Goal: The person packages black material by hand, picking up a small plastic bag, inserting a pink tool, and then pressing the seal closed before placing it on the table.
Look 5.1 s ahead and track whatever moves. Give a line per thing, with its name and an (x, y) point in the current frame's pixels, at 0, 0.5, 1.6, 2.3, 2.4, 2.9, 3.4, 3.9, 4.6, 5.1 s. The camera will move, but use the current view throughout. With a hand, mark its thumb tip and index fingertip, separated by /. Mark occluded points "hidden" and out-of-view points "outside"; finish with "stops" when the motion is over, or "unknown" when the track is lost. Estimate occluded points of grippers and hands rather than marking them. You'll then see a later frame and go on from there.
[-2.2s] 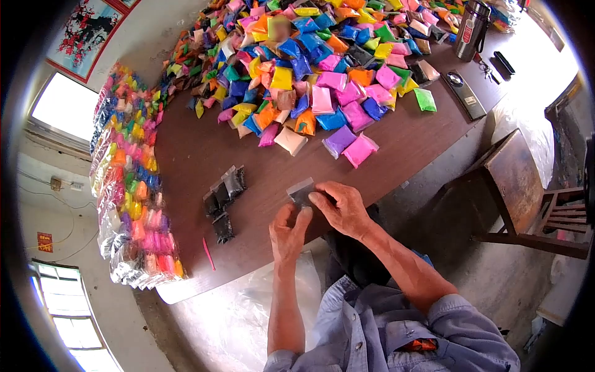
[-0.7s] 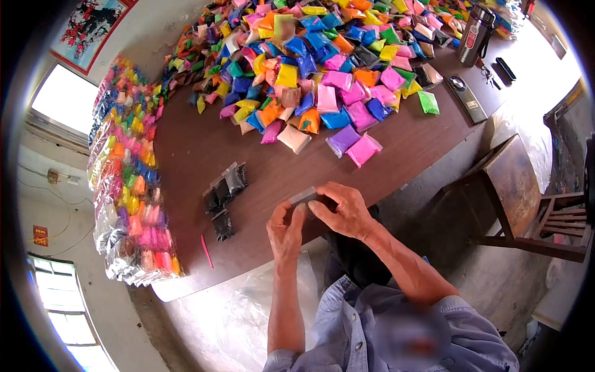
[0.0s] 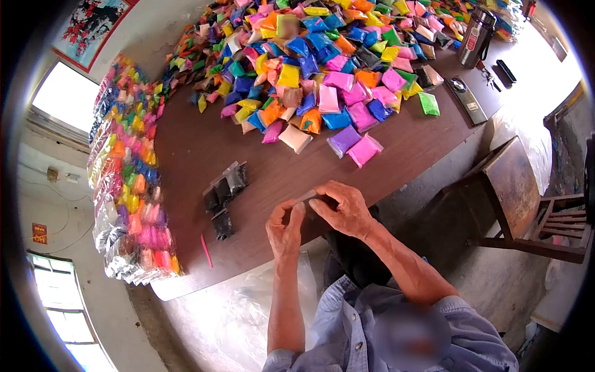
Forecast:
small plastic bag of black material: (305, 199) (306, 201) (307, 197) (304, 193) (304, 194) (305, 193) (306, 191) (308, 189) (312, 187) (308, 191)
right hand: (316, 202)/(316, 196) (316, 202)/(317, 196) (315, 201)/(320, 195) (315, 201)/(317, 192) (314, 201)/(317, 191) (316, 200)/(320, 195) (316, 199)/(320, 193) (317, 198)/(322, 191) (320, 196)/(324, 186) (319, 203)/(322, 193)

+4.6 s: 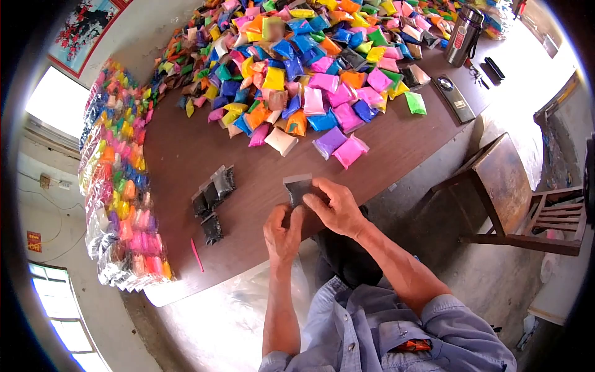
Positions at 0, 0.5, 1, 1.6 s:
right hand: (306, 198)/(310, 188) (305, 205)/(308, 195) (305, 206)/(310, 200) (303, 206)/(307, 200)

